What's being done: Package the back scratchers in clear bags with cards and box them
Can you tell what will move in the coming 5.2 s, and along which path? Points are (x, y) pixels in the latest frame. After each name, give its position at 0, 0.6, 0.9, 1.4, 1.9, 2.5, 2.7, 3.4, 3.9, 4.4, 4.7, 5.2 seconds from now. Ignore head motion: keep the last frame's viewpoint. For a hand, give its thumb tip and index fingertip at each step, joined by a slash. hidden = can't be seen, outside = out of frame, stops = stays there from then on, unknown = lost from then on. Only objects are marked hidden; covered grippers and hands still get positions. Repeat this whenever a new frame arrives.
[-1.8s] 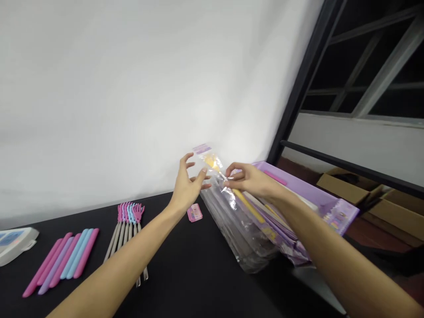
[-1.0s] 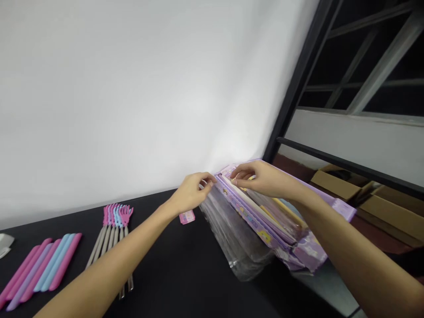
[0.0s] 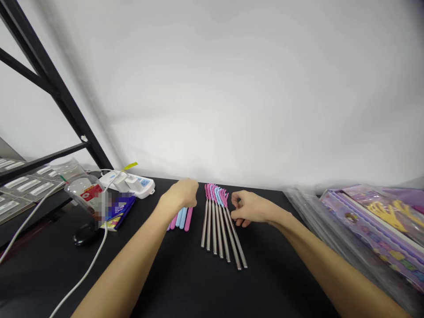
pink claw telescopic back scratcher: (233, 228) (261, 202) (300, 172) (308, 175) (306, 181) (289, 190) (284, 198) (300, 200) (288, 191) (260, 183) (251, 179) (239, 180)
pink handle grip: (189, 218) (227, 211) (261, 202) (264, 204) (265, 203) (251, 198) (257, 204) (228, 198) (211, 195) (177, 182) (164, 176) (179, 178)
left hand: (191, 205)/(193, 203) (238, 201)/(238, 196) (267, 198)/(262, 198) (267, 198)/(258, 209) (269, 200)/(261, 210) (259, 197)/(250, 204) (262, 202)/(249, 212) (288, 202)/(275, 203) (256, 191)/(248, 187) (232, 180)/(224, 182) (240, 176)/(234, 174) (261, 182)/(257, 181)
right hand: (234, 219)/(237, 207) (252, 193)/(247, 187) (290, 160)/(290, 161) (290, 166)/(303, 166) (294, 177)/(288, 175) (294, 184)/(285, 183) (295, 199)/(286, 198) (302, 204)/(305, 207) (331, 194)/(332, 198) (343, 190)/(345, 197) (338, 175)/(339, 192) (311, 179)/(317, 193)

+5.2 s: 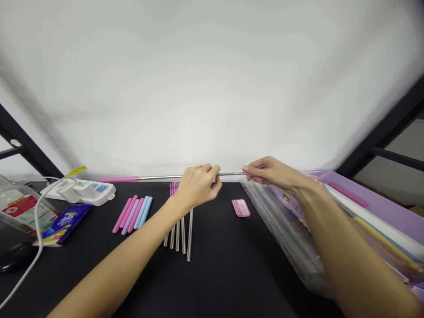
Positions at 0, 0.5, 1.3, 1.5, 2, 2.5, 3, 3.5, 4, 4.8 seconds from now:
pink claw telescopic back scratcher: (189, 176) (217, 172) (210, 179) (212, 171) (205, 173) (226, 171) (225, 177) (228, 181) (229, 193) (207, 181)
pink handle grip: (119, 179) (165, 175) (146, 190) (120, 176) (120, 179) (153, 179) (196, 182) (212, 185) (214, 193) (188, 181)
left hand: (213, 176)/(212, 175) (200, 176)/(198, 174) (190, 183)/(189, 176) (171, 174)/(168, 170) (192, 174)/(187, 177) (190, 173)/(188, 175) (200, 185)/(195, 185) (217, 188)/(215, 188) (219, 196)/(216, 198) (194, 183)/(193, 186)
right hand: (246, 169)/(255, 181) (246, 166)/(258, 178) (258, 167)/(273, 178) (274, 164)/(290, 174) (272, 164)/(293, 174) (266, 162)/(284, 174) (250, 169)/(263, 180) (254, 156)/(255, 176) (276, 205)/(280, 203) (245, 175)/(247, 164)

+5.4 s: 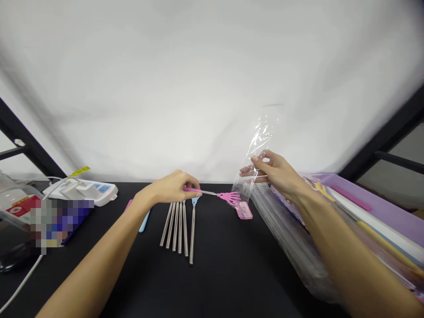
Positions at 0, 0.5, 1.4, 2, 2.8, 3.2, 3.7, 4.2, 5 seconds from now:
pink claw telescopic back scratcher: (210, 193) (210, 186) (227, 170) (244, 165) (252, 159) (241, 163) (229, 202) (222, 224) (228, 253)
pink handle grip: (191, 190) (192, 186) (209, 182) (228, 179) (238, 178) (233, 187) (235, 228) (234, 255) (235, 290)
clear plastic bag: (257, 152) (265, 148) (266, 150) (251, 160) (250, 161) (245, 160) (230, 207) (227, 235) (230, 260)
left hand: (200, 194)/(198, 196) (202, 188)/(199, 186) (215, 187)/(211, 176) (228, 194)/(222, 195) (229, 212)/(224, 194) (230, 199)/(223, 198) (215, 174)/(216, 165) (215, 183)/(207, 162) (229, 210)/(224, 186)
right hand: (250, 155)/(258, 162) (252, 152)/(259, 159) (240, 159)/(238, 164) (239, 164)/(239, 167) (240, 167)/(239, 166) (234, 179)/(230, 176) (230, 219)/(228, 219) (231, 224)/(232, 225) (249, 219)/(243, 204)

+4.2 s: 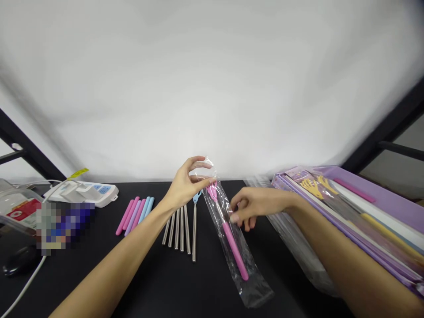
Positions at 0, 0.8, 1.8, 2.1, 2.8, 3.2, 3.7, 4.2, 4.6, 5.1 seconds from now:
pink claw telescopic back scratcher: (223, 221) (230, 250) (229, 251) (229, 252) (229, 258) (228, 260) (227, 254) (227, 248) (246, 220) (351, 184)
pink handle grip: (236, 252) (239, 286) (238, 288) (237, 288) (233, 291) (231, 292) (231, 286) (232, 283) (265, 253) (396, 216)
clear plastic bag: (229, 232) (234, 257) (233, 258) (232, 258) (232, 260) (232, 261) (231, 259) (230, 256) (255, 233) (370, 192)
small pink card: (245, 206) (245, 206) (244, 206) (247, 202) (232, 182) (231, 185) (228, 186) (226, 191) (220, 168) (297, 141)
left hand: (215, 180)/(206, 159) (230, 207)/(225, 183) (230, 211)/(226, 186) (230, 212)/(227, 187) (235, 213)/(228, 180) (235, 216)/(229, 174) (234, 209)/(222, 170) (232, 206)/(219, 168) (232, 180)/(215, 155) (299, 159)/(277, 146)
right hand: (233, 221)/(234, 222) (251, 215)/(244, 200) (251, 216)/(240, 200) (251, 215)/(244, 198) (236, 185)/(237, 187) (234, 191)/(241, 182) (229, 183)/(228, 189) (231, 184)/(233, 185) (237, 191)/(251, 188) (330, 182)/(330, 171)

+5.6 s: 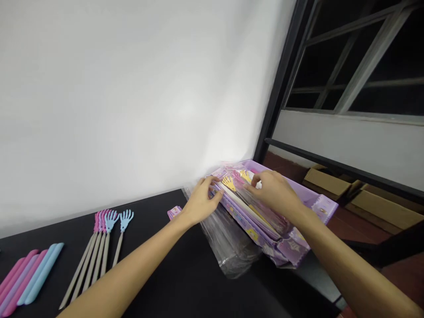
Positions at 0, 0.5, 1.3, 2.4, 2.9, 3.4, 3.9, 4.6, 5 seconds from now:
pink claw telescopic back scratcher: (255, 194) (240, 196) stops
pink handle grip: (255, 204) (246, 211) stops
clear plastic bag: (257, 198) (235, 199) stops
small pink card: (215, 161) (218, 175) stops
blue claw telescopic back scratcher: (119, 245) (119, 245) (122, 233) (119, 187) (123, 196) (131, 189) (130, 209) (115, 202) (99, 197)
light blue handle grip: (44, 273) (47, 273) (52, 274) (71, 217) (97, 212) (111, 201) (77, 216) outside outside
left hand: (223, 192)/(222, 183) (123, 205)/(126, 210) (67, 256)/(85, 235) (84, 219)/(89, 216) (113, 209)/(116, 209) (123, 200)/(126, 195) (126, 212)/(132, 210) (114, 204)/(119, 196) (117, 199)/(120, 194)
right hand: (247, 185)/(253, 189) (148, 201)/(153, 199) (117, 232)/(121, 224) (116, 185)/(130, 184) (107, 199)/(127, 200) (134, 175)/(142, 181) (134, 208)/(143, 216) (163, 196)/(166, 201) (166, 203)/(175, 195)

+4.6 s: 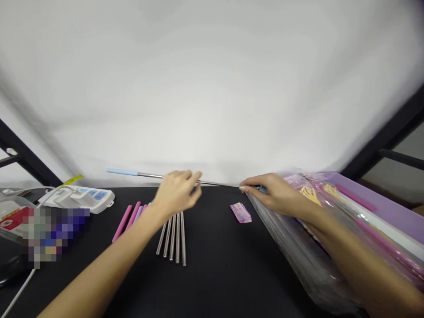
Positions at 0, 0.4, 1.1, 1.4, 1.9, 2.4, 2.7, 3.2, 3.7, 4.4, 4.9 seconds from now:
blue claw telescopic back scratcher: (197, 182) (185, 174) (199, 178) (198, 182) (220, 184) (226, 193) (210, 181) (197, 181) (205, 182) (220, 192) (229, 199)
light blue handle grip: (122, 171) (106, 158) (123, 168) (145, 174) (203, 183) (210, 191) (164, 173) (138, 174) (143, 172) (183, 189) (191, 191)
left hand: (194, 184)/(196, 177) (196, 180)/(196, 176) (192, 178)/(194, 172) (209, 188)/(213, 181) (208, 187)/(206, 185) (204, 190)/(207, 187) (194, 182)/(199, 174) (204, 183)/(209, 171) (202, 185)/(204, 177) (216, 198)/(219, 195) (225, 201)/(222, 200)
right hand: (244, 188)/(241, 194) (244, 197)/(249, 190) (254, 192)/(269, 192) (234, 194)/(247, 193) (232, 192)/(241, 191) (226, 199)/(238, 202) (232, 191)/(242, 198) (233, 194)/(244, 197) (245, 196)/(252, 193) (232, 199)/(241, 197) (229, 212)/(236, 206)

